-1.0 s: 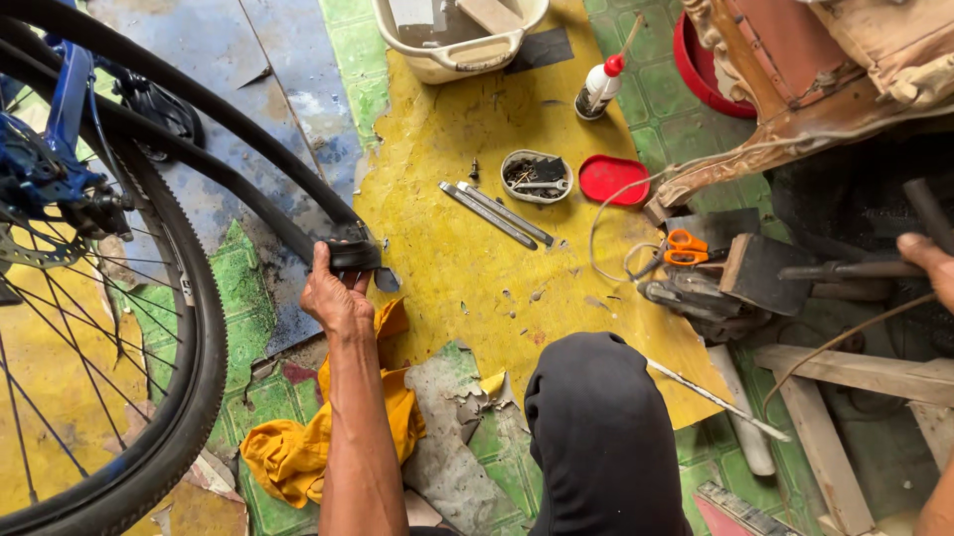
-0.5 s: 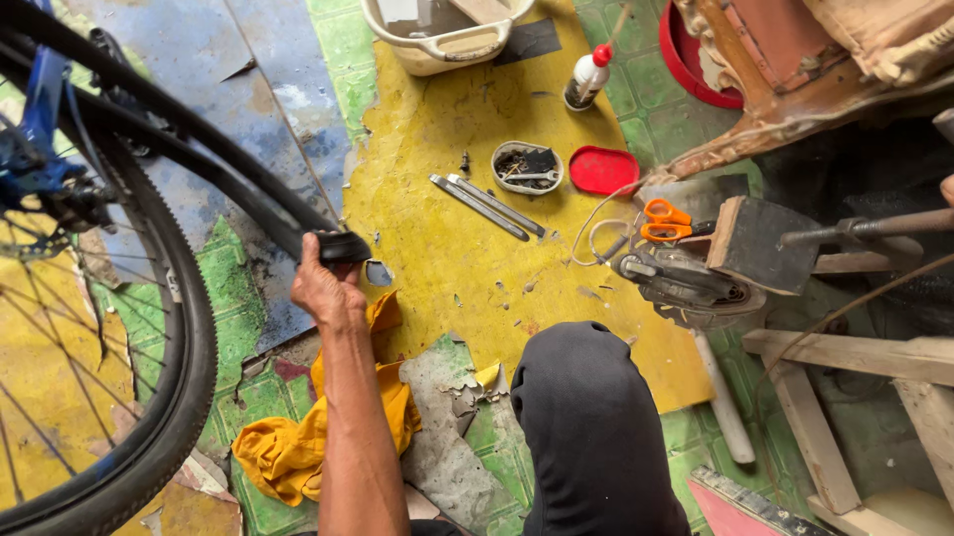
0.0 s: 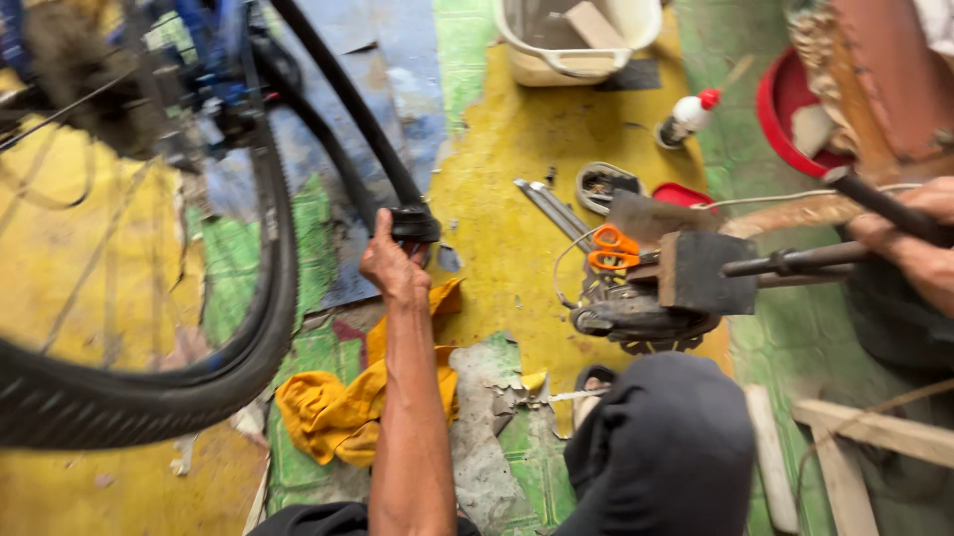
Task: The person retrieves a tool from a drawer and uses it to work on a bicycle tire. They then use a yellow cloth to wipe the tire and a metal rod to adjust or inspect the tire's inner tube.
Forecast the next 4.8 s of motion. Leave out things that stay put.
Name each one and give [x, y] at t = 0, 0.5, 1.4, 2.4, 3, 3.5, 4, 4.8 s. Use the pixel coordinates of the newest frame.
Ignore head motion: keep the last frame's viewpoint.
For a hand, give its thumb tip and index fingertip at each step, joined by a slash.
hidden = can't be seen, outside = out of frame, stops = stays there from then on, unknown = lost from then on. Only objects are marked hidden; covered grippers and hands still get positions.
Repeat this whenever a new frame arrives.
black bicycle inner tube: [411, 223] [368, 240] [384, 236] [408, 229] [401, 230] [403, 233] [408, 238] [403, 243]
metal screw press with T-handle: [710, 272] [554, 264] [605, 290] [611, 296] stops
orange-handled scissors: [613, 250] [474, 264] [536, 269] [546, 273] stops
old iron soleplate with cord: [634, 319] [498, 326] [544, 326] [564, 325] stops
left hand: [377, 198]/[386, 210] [332, 225]/[348, 239] [352, 221]/[367, 234] [380, 199]/[385, 212] [375, 212]/[381, 222] [379, 214]/[384, 226] [380, 211]/[389, 223] [374, 221]/[384, 231]
right hand: [855, 222]/[864, 232] [639, 236]/[639, 222] [669, 277]/[674, 264] [852, 213]/[868, 207] unknown

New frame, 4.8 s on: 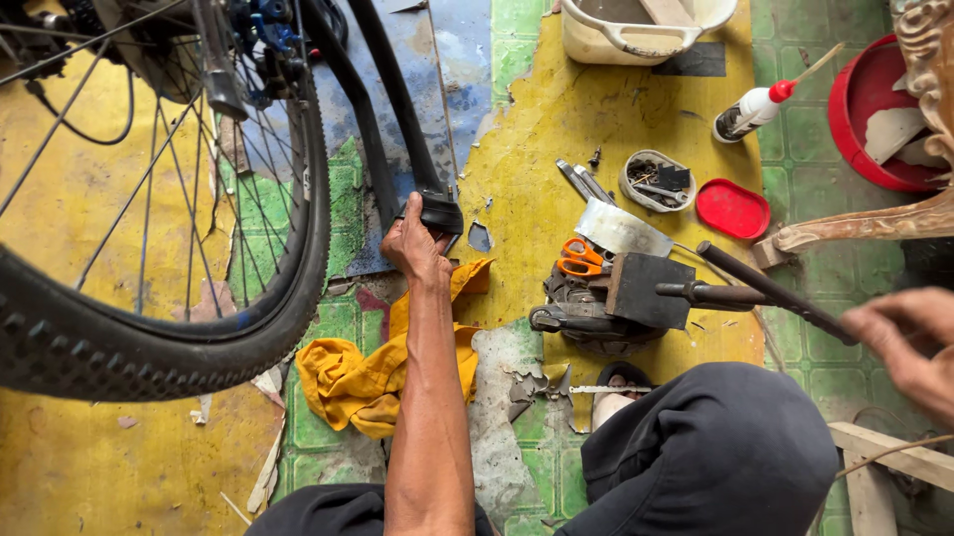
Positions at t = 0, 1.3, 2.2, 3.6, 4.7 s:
black bicycle inner tube: [438, 213] [438, 213] [405, 228] [389, 185] [379, 200]
metal screw press with T-handle: [653, 290] [653, 290] [539, 225] [469, 202] [470, 196]
orange-handled scissors: [581, 261] [581, 261] [534, 283] [494, 260] [494, 255]
left hand: [411, 187]/[420, 199] [409, 191]/[422, 214] [364, 209]/[383, 229] [342, 182]/[350, 174] [333, 196]/[342, 192]
right hand: [847, 322]/[857, 318] [749, 282]/[719, 285] [543, 166]/[554, 196] [495, 237]/[516, 210] [411, 132]/[412, 132]

